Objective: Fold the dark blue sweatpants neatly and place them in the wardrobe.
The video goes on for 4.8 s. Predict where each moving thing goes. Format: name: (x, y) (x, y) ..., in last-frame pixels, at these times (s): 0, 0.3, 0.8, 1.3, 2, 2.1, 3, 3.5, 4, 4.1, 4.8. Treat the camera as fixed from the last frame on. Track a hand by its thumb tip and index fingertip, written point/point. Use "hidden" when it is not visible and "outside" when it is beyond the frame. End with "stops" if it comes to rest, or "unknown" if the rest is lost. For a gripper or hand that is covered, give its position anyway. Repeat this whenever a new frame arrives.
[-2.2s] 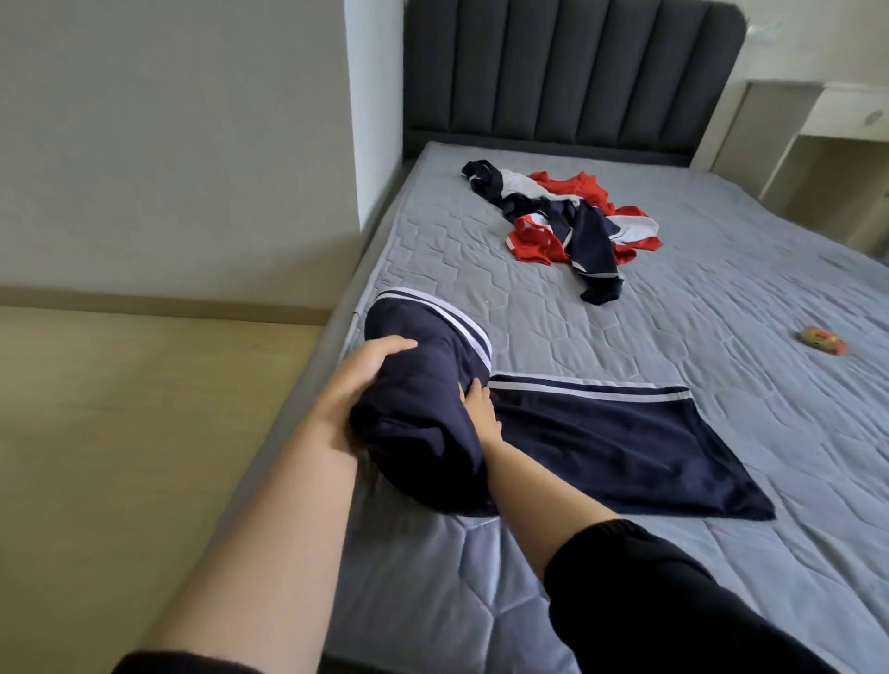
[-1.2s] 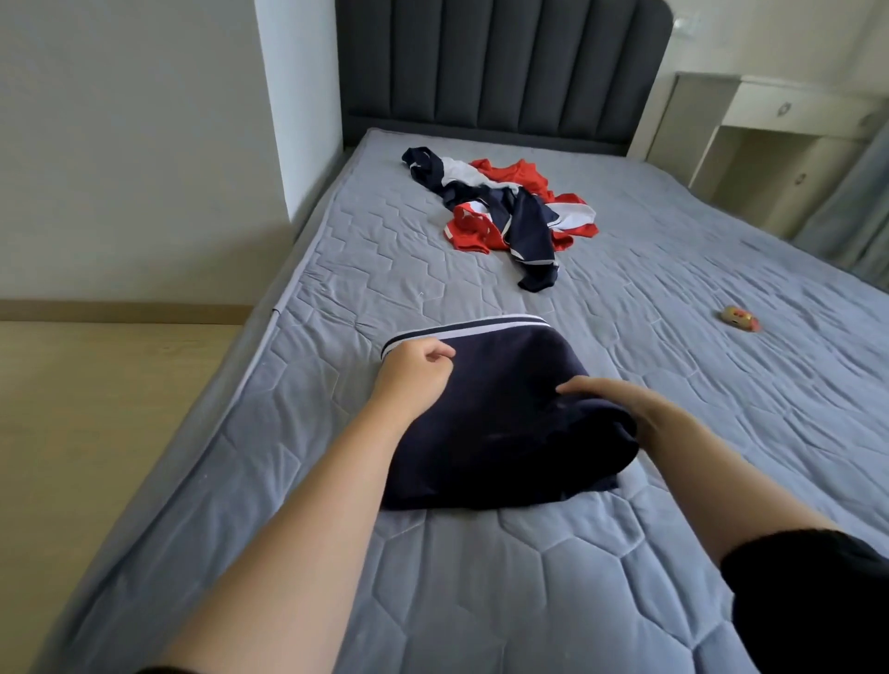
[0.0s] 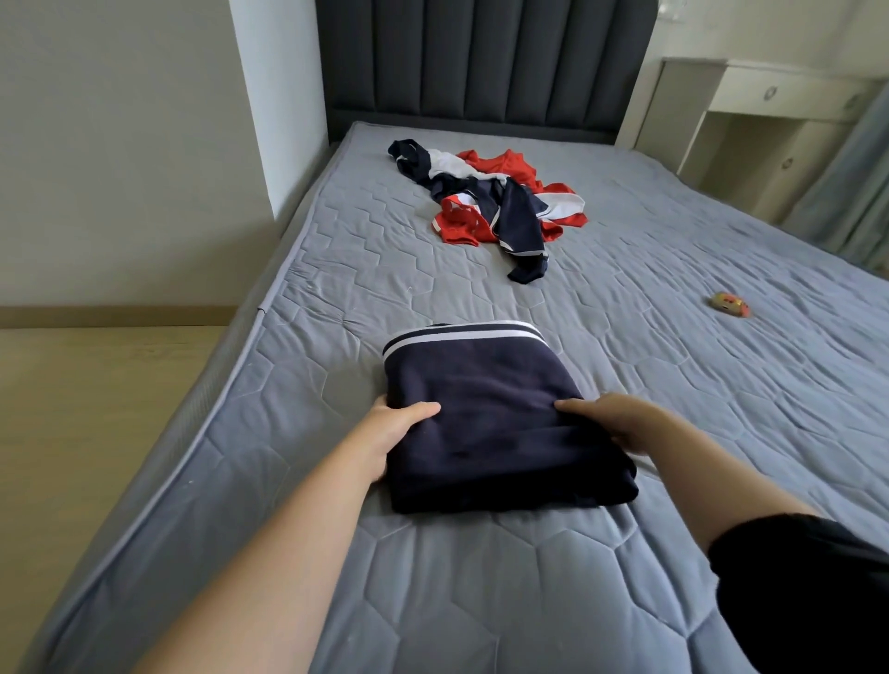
dark blue sweatpants with white stripes: (493, 420) (491, 410) (464, 294) (466, 382) (469, 385) (465, 384) (464, 387) (462, 390) (443, 342) (424, 292) hidden
left hand: (442, 405)/(424, 395) (429, 419)/(418, 402) (351, 364)/(377, 363) (386, 339)/(375, 350) (414, 372)/(408, 376) (408, 380)/(398, 383) (420, 388)/(359, 380) (421, 399)/(408, 397) (420, 297)/(410, 289) (409, 246)/(401, 235) unknown
right hand: (548, 407)/(570, 424) (533, 383)/(546, 398) (486, 338)/(470, 317) (510, 358)/(523, 375) (512, 394)/(514, 396) (521, 390)/(524, 390) (512, 389)/(520, 403) (525, 394)/(537, 362) (456, 290)/(467, 220) (456, 247)/(456, 166) unknown

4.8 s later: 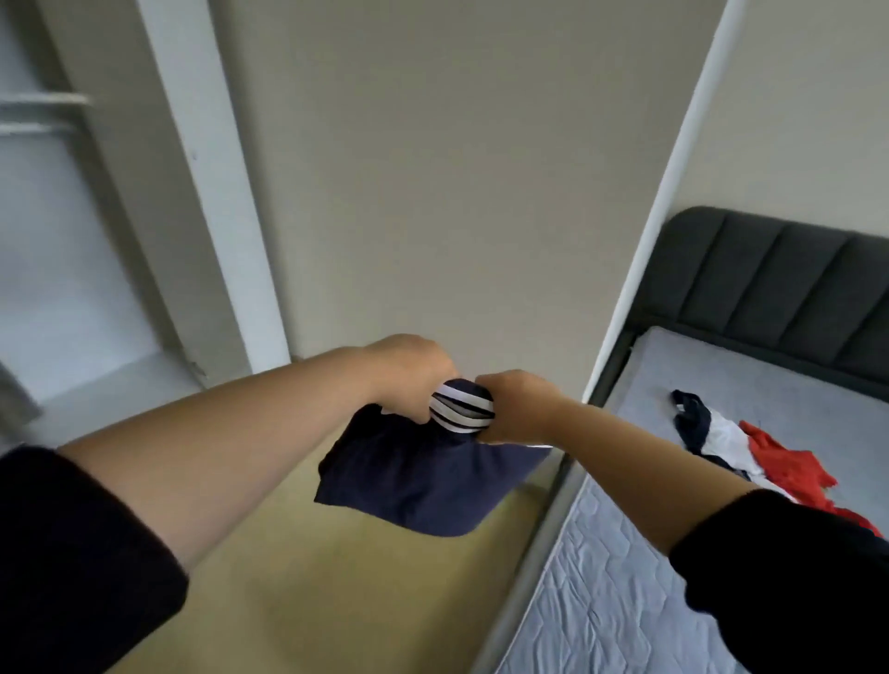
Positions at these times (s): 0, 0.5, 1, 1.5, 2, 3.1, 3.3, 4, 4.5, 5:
dark blue sweatpants with white stripes: (433, 466) (147, 390) (70, 227) outside outside outside outside outside outside outside
left hand: (420, 406)/(433, 400) (107, 339)/(116, 316) (22, 191)/(25, 173) outside outside outside outside outside outside outside
right hand: (476, 432)/(479, 410) (212, 325)/(197, 308) (118, 186)/(99, 173) (2, 135)/outside outside outside outside outside outside outside

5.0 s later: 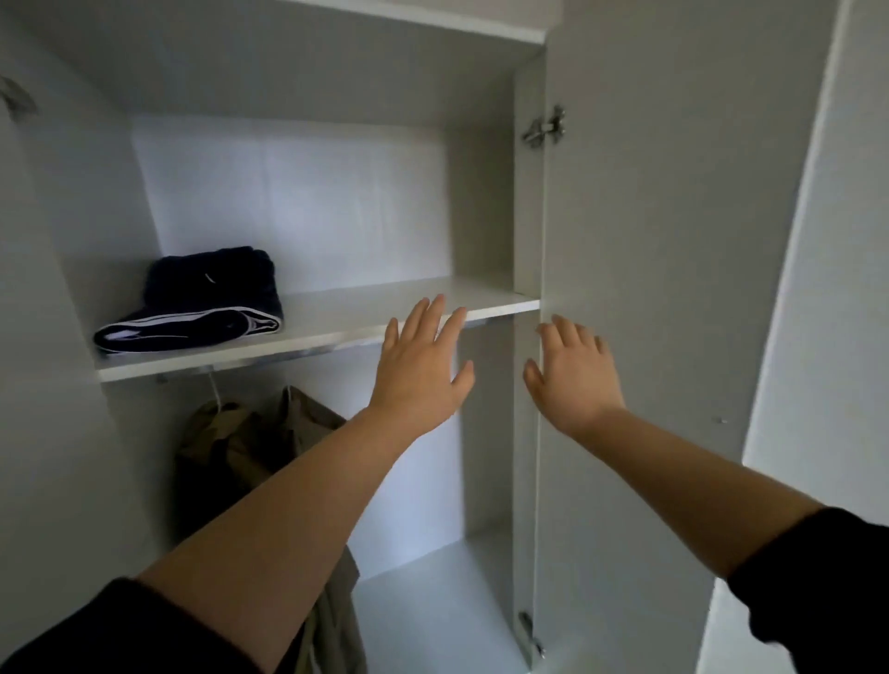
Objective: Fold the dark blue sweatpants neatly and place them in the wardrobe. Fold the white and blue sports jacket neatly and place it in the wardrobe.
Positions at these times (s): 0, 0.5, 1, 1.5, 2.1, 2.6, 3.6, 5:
left hand: (468, 355)/(460, 301) outside unknown

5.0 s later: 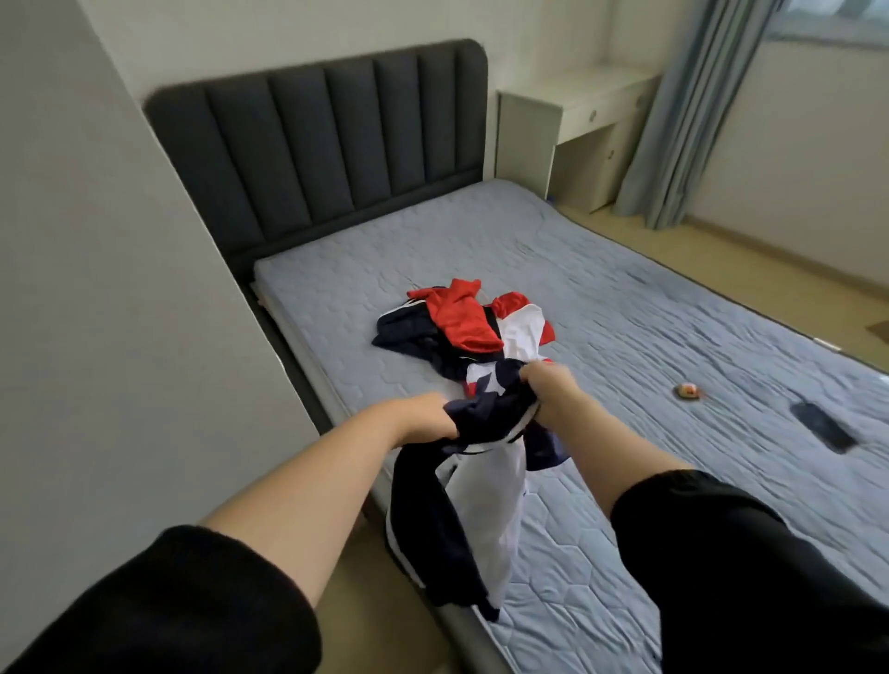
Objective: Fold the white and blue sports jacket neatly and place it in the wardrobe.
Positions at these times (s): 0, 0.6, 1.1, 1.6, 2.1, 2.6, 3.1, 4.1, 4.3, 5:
white and blue sports jacket: (465, 486) (557, 602) outside outside outside outside outside outside (883, 655) outside
left hand: (454, 437)/(459, 437) (680, 596)/(620, 518) outside outside outside outside outside outside outside outside
right hand: (514, 386)/(513, 376) (657, 461)/(636, 451) outside outside outside outside outside outside outside outside

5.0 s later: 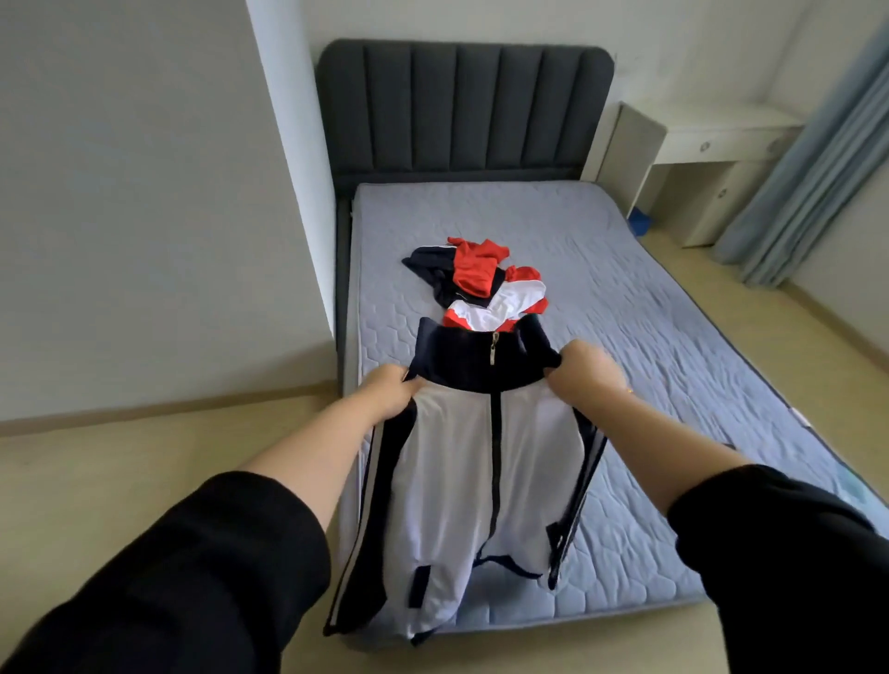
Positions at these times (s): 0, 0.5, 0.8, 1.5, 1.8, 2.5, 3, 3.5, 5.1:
white and blue sports jacket: (479, 472) (498, 513) (484, 539) (480, 502) (478, 508) (478, 518) (484, 516) (484, 515) (491, 509)
left hand: (422, 379)/(418, 395) (440, 463)/(447, 467) (448, 495)/(450, 494) (461, 466)/(450, 434) (467, 498)/(466, 480) (536, 542)/(536, 518) (534, 539)/(537, 517) (535, 536)/(537, 528) (579, 484)/(580, 483)
right hand: (557, 369)/(568, 375) (544, 455)/(545, 465) (516, 499)/(512, 507) (487, 453)/(496, 427) (495, 493)/(496, 472) (575, 540)/(581, 531) (613, 491)/(638, 493) (594, 528)/(593, 499) (700, 560)/(698, 559)

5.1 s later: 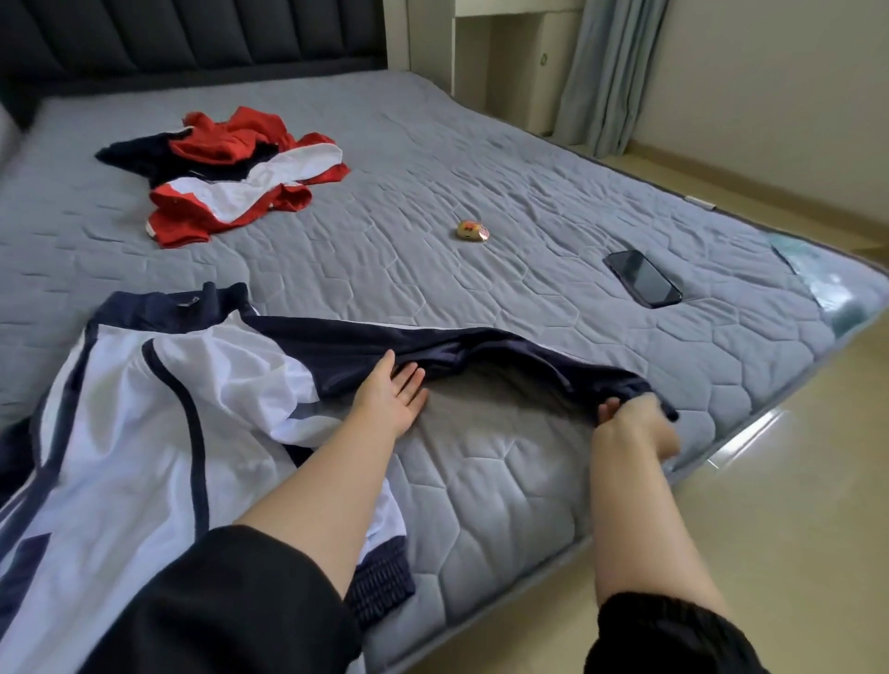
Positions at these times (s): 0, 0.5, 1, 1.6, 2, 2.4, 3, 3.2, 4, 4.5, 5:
white and blue sports jacket: (187, 466) (191, 464) (196, 463) (194, 476) (178, 500) (174, 509) (183, 545) (207, 540) (215, 541) (204, 524) (186, 536)

